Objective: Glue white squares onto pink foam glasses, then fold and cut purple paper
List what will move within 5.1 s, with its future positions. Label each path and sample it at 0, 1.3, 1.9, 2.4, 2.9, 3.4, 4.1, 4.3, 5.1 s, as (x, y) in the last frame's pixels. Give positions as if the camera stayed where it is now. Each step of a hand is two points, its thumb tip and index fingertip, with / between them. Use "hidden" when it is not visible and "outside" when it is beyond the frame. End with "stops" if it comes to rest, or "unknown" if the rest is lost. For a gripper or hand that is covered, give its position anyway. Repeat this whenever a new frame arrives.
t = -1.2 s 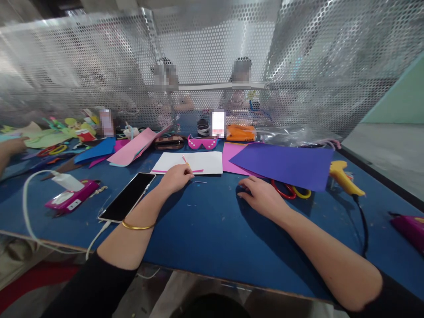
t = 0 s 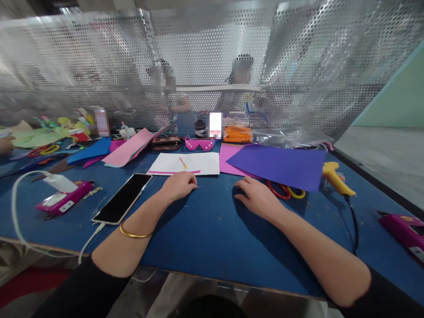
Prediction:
clear plastic bag: (286, 139) (286, 139) (286, 139) (279, 135) (306, 109) (352, 66) (249, 179) (241, 185) (225, 198)
thin pale pink paper sliver: (198, 186) (210, 177) (223, 167) (226, 166) (228, 163) (228, 165) (221, 187) hidden hidden
left hand: (196, 187)/(195, 189) (212, 176)/(206, 176) (229, 163)/(221, 163) (227, 162)/(221, 164) (227, 164)/(223, 165) (227, 167)/(224, 167) (218, 190)/(220, 186) (216, 189)/(214, 188) (214, 208)/(232, 200)
right hand: (237, 195)/(234, 189) (242, 186)/(240, 191) (236, 183)/(236, 186) (285, 142)/(287, 137) unknown

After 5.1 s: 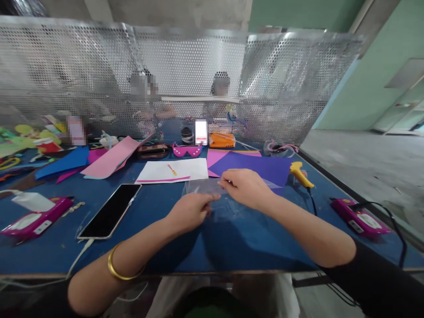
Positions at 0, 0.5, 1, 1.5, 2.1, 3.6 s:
clear plastic bag: (215, 200) (226, 191) (222, 187) (225, 188) (232, 196) (261, 145)
left hand: (207, 210)/(221, 201) (210, 217)/(223, 211) (213, 197)/(219, 196) (207, 186)/(209, 181) (199, 202)/(203, 194) (200, 195)/(204, 199)
right hand: (222, 181)/(225, 188) (229, 137)/(228, 140) (221, 138)/(219, 138) (218, 144)/(220, 144) (224, 169)/(228, 169) (257, 194)/(249, 178)

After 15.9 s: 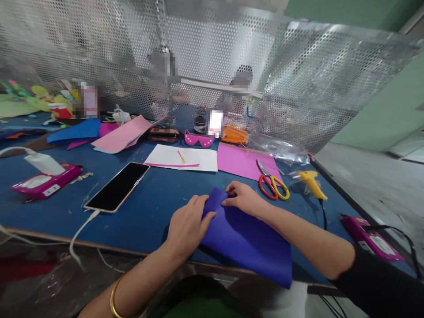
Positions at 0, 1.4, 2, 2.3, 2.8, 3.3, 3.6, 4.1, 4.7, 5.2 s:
purple paper sheet: (244, 235) (259, 171) (260, 173) (261, 175) (272, 176) (273, 173) (274, 174) (268, 170) stops
left hand: (210, 210)/(209, 199) (250, 141)/(250, 148) (250, 141)/(245, 152) (251, 143)/(247, 154) (258, 145)/(253, 143) (256, 135)/(250, 132) (253, 130)/(250, 131) (259, 142)/(254, 141) (266, 159)/(261, 160) (267, 168)/(262, 161)
right hand: (221, 204)/(225, 196) (267, 137)/(260, 139) (268, 136)/(264, 145) (269, 138)/(264, 140) (294, 128)/(288, 134) (298, 124)/(296, 129) (301, 123)/(297, 129) (296, 124)/(292, 128) (301, 121)/(299, 127) (297, 123)/(297, 128)

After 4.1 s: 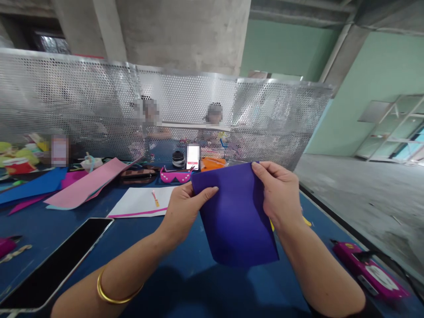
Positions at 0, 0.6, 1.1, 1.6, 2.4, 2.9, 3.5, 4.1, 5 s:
purple paper sheet: (236, 216) (240, 213) (238, 211) (226, 200) (212, 183) (211, 183) (215, 170) (210, 156) (211, 153)
left hand: (220, 187)/(219, 183) (232, 203)/(231, 201) (236, 211)/(234, 201) (222, 195)/(219, 192) (210, 182)/(205, 177) (209, 182)/(204, 177) (219, 190)/(214, 183) (213, 183)/(210, 182) (204, 176)/(203, 179)
right hand: (252, 164)/(252, 167) (257, 160)/(258, 165) (255, 161)/(258, 164) (242, 167)/(242, 169) (234, 175)/(239, 191) (233, 175)/(238, 190) (234, 173)/(236, 184) (230, 183)/(231, 185) (232, 183)/(232, 185)

